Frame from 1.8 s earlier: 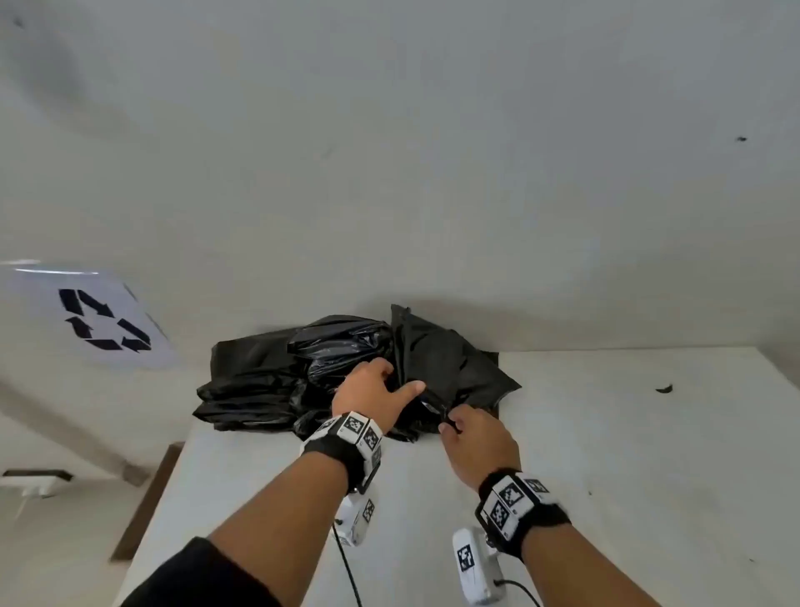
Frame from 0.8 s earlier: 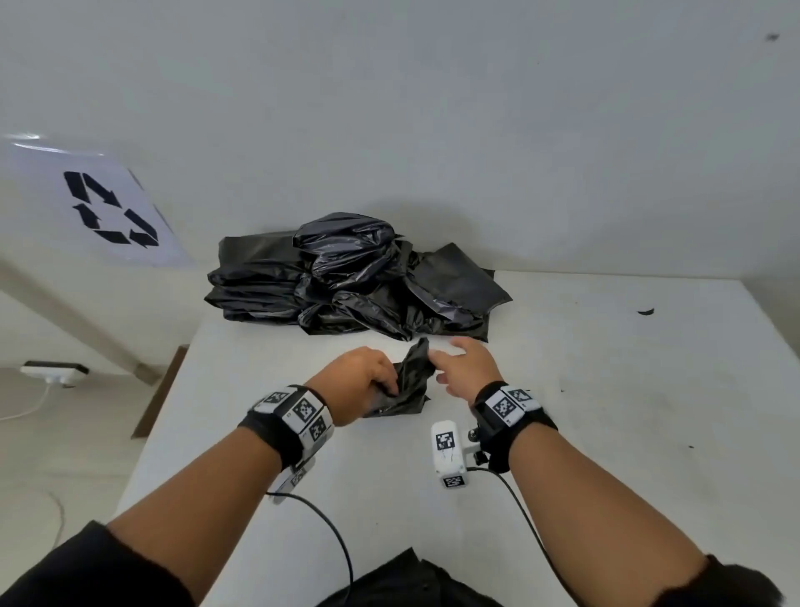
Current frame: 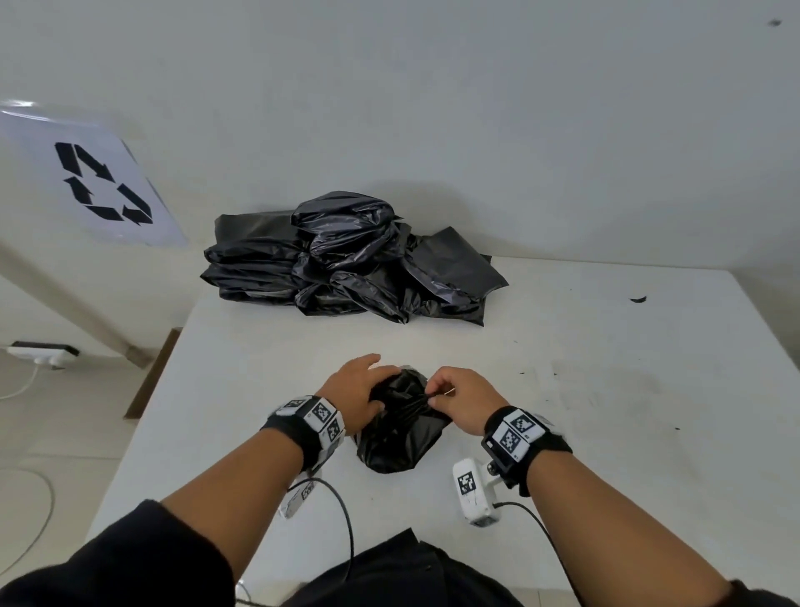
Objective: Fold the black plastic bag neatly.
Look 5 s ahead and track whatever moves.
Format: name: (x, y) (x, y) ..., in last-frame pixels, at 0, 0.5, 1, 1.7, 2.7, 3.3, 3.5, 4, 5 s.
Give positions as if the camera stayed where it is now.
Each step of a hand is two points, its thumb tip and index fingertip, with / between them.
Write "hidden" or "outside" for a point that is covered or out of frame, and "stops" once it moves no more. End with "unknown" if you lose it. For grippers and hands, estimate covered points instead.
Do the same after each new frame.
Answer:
black plastic bag: (400, 423) (407, 396) (384, 376) (402, 381) (386, 384) (360, 362) (361, 366) (363, 361) (373, 379)
left hand: (379, 403)/(395, 365) (373, 392)/(349, 349) (361, 383)/(315, 355) (369, 389)/(361, 347) (367, 379)/(370, 359) (401, 448)/(401, 410) (396, 433)/(403, 409) (381, 403)/(404, 370) (356, 438)/(380, 398)
right hand: (431, 401)/(427, 395) (463, 393)/(462, 385) (461, 362)/(463, 360) (475, 392)/(466, 389) (416, 417)/(404, 392) (422, 426)/(412, 398) (419, 419)/(414, 412) (421, 422)/(417, 398) (433, 395)/(425, 392)

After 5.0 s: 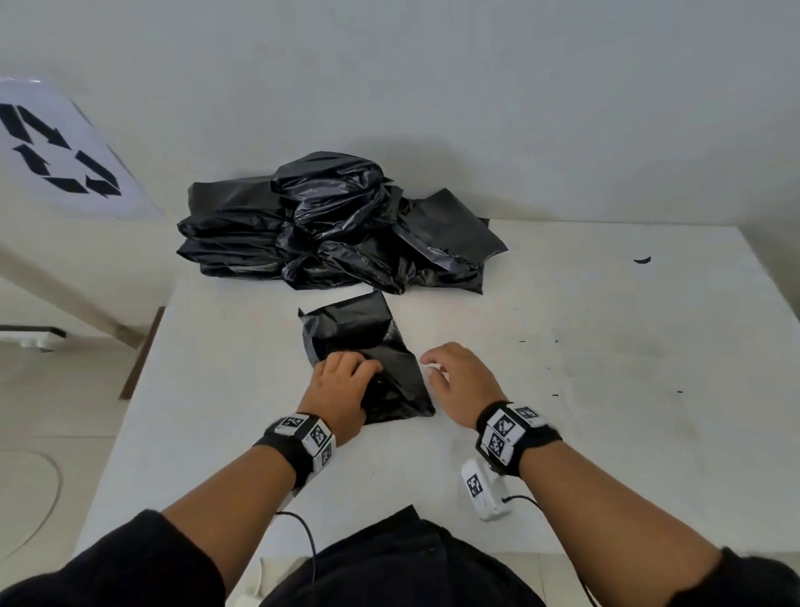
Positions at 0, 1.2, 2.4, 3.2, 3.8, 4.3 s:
black plastic bag: (368, 354) (342, 377) (378, 377) (383, 391) (383, 388) (385, 381)
left hand: (352, 415)/(376, 373) (268, 432)/(283, 423) (327, 435)/(340, 431) (330, 469)/(337, 442) (329, 458)/(337, 443) (335, 416)/(334, 413)
right hand: (430, 368)/(422, 366) (385, 343)/(363, 321) (431, 428)/(433, 397) (442, 454)/(439, 447) (433, 436)/(428, 431) (445, 410)/(444, 404)

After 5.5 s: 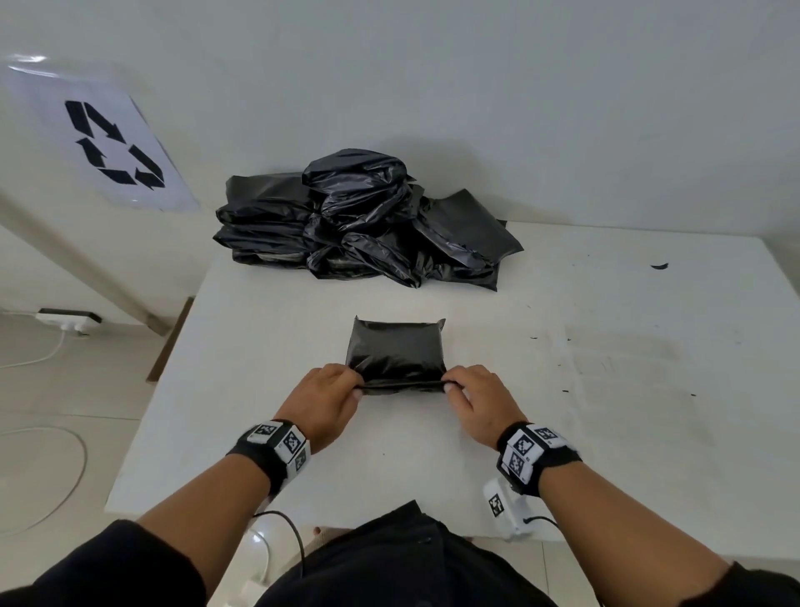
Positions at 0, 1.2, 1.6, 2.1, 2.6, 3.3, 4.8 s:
black plastic bag: (396, 355) (395, 368) (397, 369) (401, 365) (398, 367) (393, 366) (413, 383)
left hand: (360, 394)/(360, 387) (340, 354)/(343, 360) (337, 350)/(341, 368) (355, 353)/(351, 362) (342, 343)/(337, 357) (377, 376)/(366, 337) (452, 320)/(448, 313)
right hand: (449, 387)/(439, 384) (446, 349)/(447, 348) (450, 341)/(448, 344) (458, 338)/(456, 345) (451, 335)/(456, 350) (404, 369)/(417, 331) (557, 351)/(553, 352)

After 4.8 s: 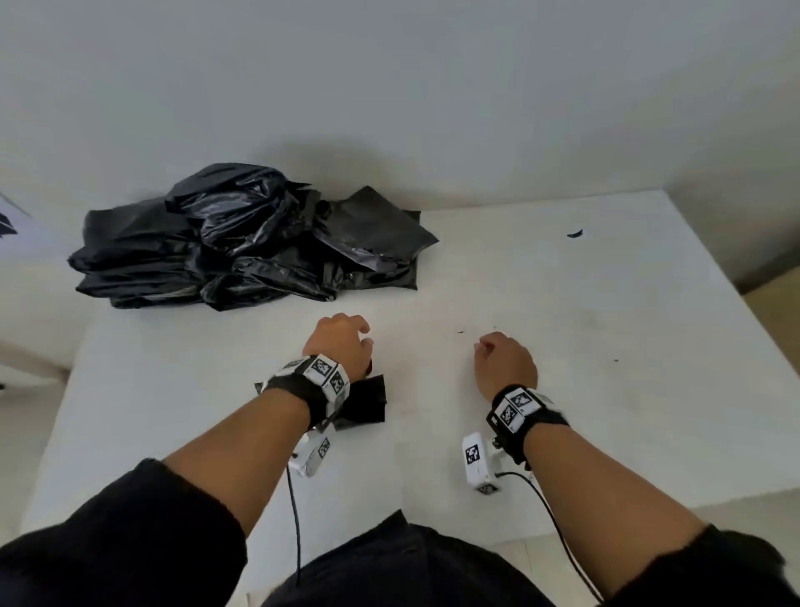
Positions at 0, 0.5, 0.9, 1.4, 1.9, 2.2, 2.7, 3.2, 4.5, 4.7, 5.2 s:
black plastic bag: (355, 399) (355, 399) (355, 399) (355, 399) (355, 399) (355, 399) (355, 399) (355, 399) (329, 397) stops
strip of clear tape: hidden hidden hidden hidden (420, 276) (361, 316) (316, 394) (318, 395) (315, 391) (317, 386) (315, 393)
left hand: (368, 334)/(366, 325) (376, 331)/(370, 315) (372, 334)/(366, 320) (409, 301)/(400, 256) (392, 306)/(391, 298) (311, 334)/(308, 326) (263, 408)/(262, 402) (278, 408)/(269, 391) (260, 394)/(258, 408) (259, 388)/(257, 405) (266, 387)/(252, 385)
right hand: (482, 343)/(481, 344) (467, 331)/(480, 332) (465, 317)/(456, 319) (451, 252)/(452, 262) (433, 274)/(430, 271) (419, 296)/(417, 301) (371, 381)/(379, 385) (372, 379)/(380, 376) (367, 372)/(372, 373) (368, 365)/(373, 369) (363, 362)/(366, 366)

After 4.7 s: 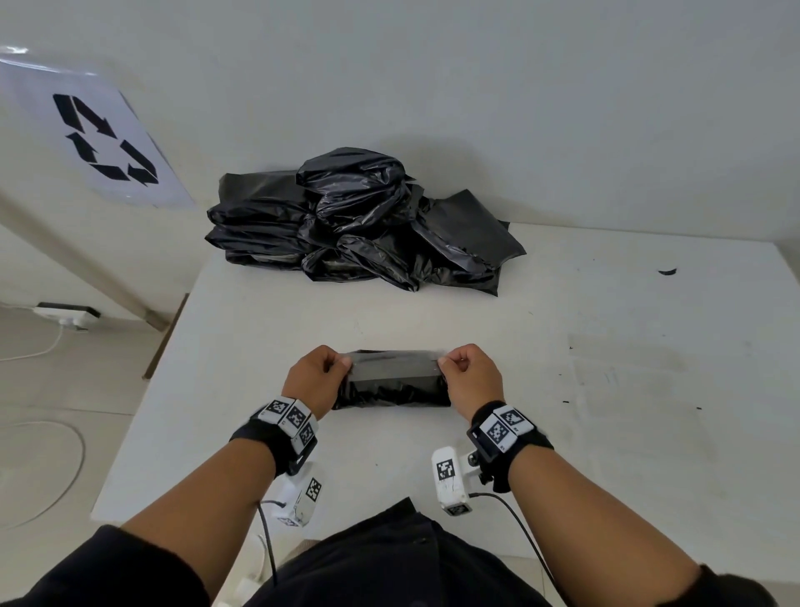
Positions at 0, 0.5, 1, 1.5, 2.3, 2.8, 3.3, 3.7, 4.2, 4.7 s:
black plastic bag: (394, 380) (392, 383) (393, 376) (391, 376) (397, 380) (396, 381) (397, 385) (393, 384) (386, 382) (444, 343)
strip of clear tape: (395, 365) (393, 371) (396, 370) (388, 371) (394, 373) (393, 374) (394, 376) (393, 376) (386, 378) (452, 335)
left hand: (344, 356)/(340, 371) (350, 356)/(338, 351) (373, 398)/(380, 364) (370, 394)/(359, 346) (374, 381)/(375, 358) (375, 373)/(372, 346) (374, 381)/(369, 364) (368, 377)/(358, 362) (341, 372)/(342, 365) (367, 356)/(374, 346)
right hand: (445, 357)/(448, 362) (442, 353)/(444, 357) (410, 384)/(413, 365) (415, 382)/(414, 354) (421, 366)/(442, 348) (415, 366)/(429, 344) (406, 390)/(421, 367) (408, 379)/(431, 363) (397, 397)/(423, 345) (447, 377)/(472, 343)

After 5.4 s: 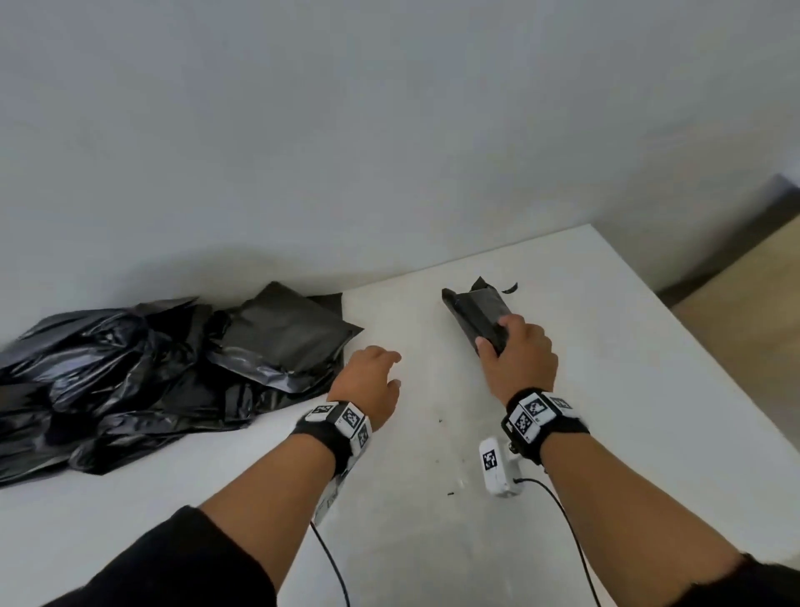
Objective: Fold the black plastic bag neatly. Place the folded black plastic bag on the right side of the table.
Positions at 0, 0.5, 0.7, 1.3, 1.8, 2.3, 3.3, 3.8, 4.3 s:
black plastic bag: (480, 314) (484, 276) (481, 269) (484, 277) stops
black plastic bag: (282, 337) (282, 337) (282, 337) (282, 337) (284, 329) (265, 474) (210, 538) (210, 528) (208, 541)
strip of clear tape: (491, 307) (494, 267) (489, 261) (495, 272) stops
left hand: (396, 375)/(398, 351) (405, 370)/(397, 337) (404, 371)/(396, 338) (311, 426)/(313, 424) (228, 491)/(237, 484) (189, 531)/(181, 492) (148, 595)/(130, 595) outside/(147, 587) outside/(136, 604)
right hand: (482, 341)/(502, 328) (482, 309)/(500, 293) (470, 298)/(492, 278) (342, 355)/(349, 341) (336, 357)/(333, 339) (325, 505)/(317, 481) outside/(232, 554) (268, 582)/(243, 543) (273, 590)/(246, 556)

